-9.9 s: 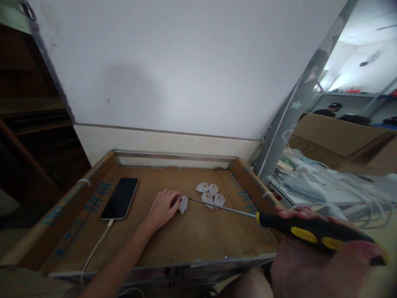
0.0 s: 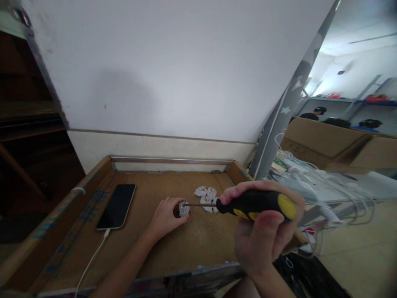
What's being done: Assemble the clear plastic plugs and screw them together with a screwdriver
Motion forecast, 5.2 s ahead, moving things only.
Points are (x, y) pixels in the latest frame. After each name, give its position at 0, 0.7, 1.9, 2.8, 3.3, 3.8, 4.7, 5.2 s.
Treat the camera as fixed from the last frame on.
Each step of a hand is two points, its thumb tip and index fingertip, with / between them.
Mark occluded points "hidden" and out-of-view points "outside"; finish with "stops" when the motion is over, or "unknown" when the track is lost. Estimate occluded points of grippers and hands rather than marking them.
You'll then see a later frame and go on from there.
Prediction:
black and yellow screwdriver: (226, 205) (231, 206) (236, 214) (231, 216) (231, 215) (227, 208) (220, 187) (222, 188)
left hand: (185, 215)/(185, 202) (182, 204)/(183, 201) (181, 204)/(184, 203) (183, 205)/(186, 204) (183, 206)/(187, 204) (184, 207)/(186, 206) (188, 216)/(186, 202) (188, 216)/(185, 203)
right hand: (268, 212)/(262, 188) (302, 219)/(281, 191) (315, 240)/(295, 204) unknown

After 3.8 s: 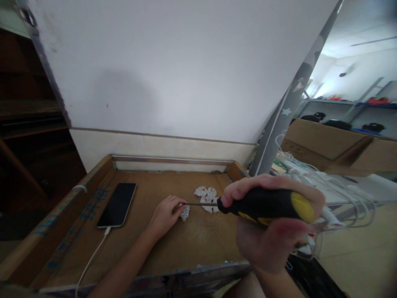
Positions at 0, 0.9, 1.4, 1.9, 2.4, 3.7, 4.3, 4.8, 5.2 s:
black and yellow screwdriver: (228, 204) (221, 185) (222, 186) (227, 189) (234, 191) (245, 196) (242, 196) (231, 186) (226, 179)
left hand: (184, 206)/(187, 205) (188, 215)/(186, 201) (188, 215)/(185, 202) (188, 215)/(185, 203) (188, 215)/(184, 203) (181, 202)/(184, 198) (181, 204)/(184, 194) (182, 205)/(185, 188) (185, 206)/(183, 187)
right hand: (300, 216)/(265, 183) (259, 162)/(248, 156) (259, 167)/(247, 160) (268, 172)/(260, 167) (287, 177)/(272, 172) (330, 193)/(301, 182) (323, 188)/(294, 176) (293, 166)/(269, 160) (282, 149)/(261, 148)

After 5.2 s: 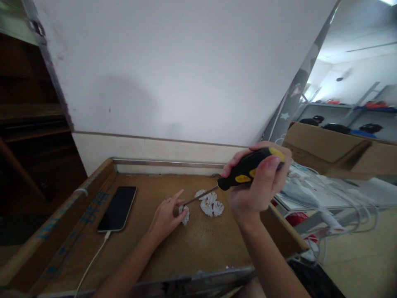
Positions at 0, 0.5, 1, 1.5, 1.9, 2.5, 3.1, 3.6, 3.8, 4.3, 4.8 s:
black and yellow screwdriver: (225, 183) (220, 188) (217, 192) (219, 192) (219, 191) (220, 191) (220, 195) (223, 201) (221, 200) (217, 193) (214, 193)
left hand: (185, 210)/(183, 190) (188, 223)/(185, 207) stops
right hand: (278, 154)/(258, 153) (260, 167)/(245, 161) (251, 177)/(238, 168) (251, 175)/(239, 168) (249, 175)/(238, 167) (252, 179)/(240, 168) (255, 188)/(242, 176) (262, 201)/(247, 189) (256, 196)/(239, 188) (243, 180)/(235, 168) (238, 180)/(232, 168)

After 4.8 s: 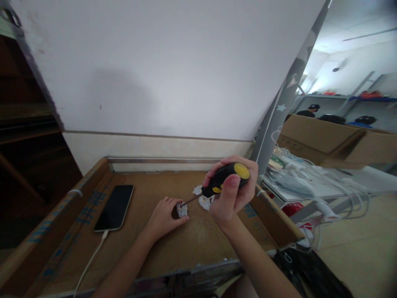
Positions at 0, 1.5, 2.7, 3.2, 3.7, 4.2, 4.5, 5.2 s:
black and yellow screwdriver: (208, 190) (196, 169) (191, 170) (195, 170) (197, 169) (196, 157) (199, 164) (203, 172)
left hand: (187, 218)/(184, 203) (186, 217)/(183, 203) (186, 220)/(184, 201) (185, 214)/(184, 201) (185, 214)/(185, 200) (185, 211)/(185, 201) stops
right hand: (232, 176)/(226, 164) (205, 132)/(195, 129) (185, 134)/(185, 136) (186, 127)/(193, 140) (187, 126)/(187, 141) (184, 122)/(178, 132) (180, 133)/(189, 141) (201, 131)/(198, 135)

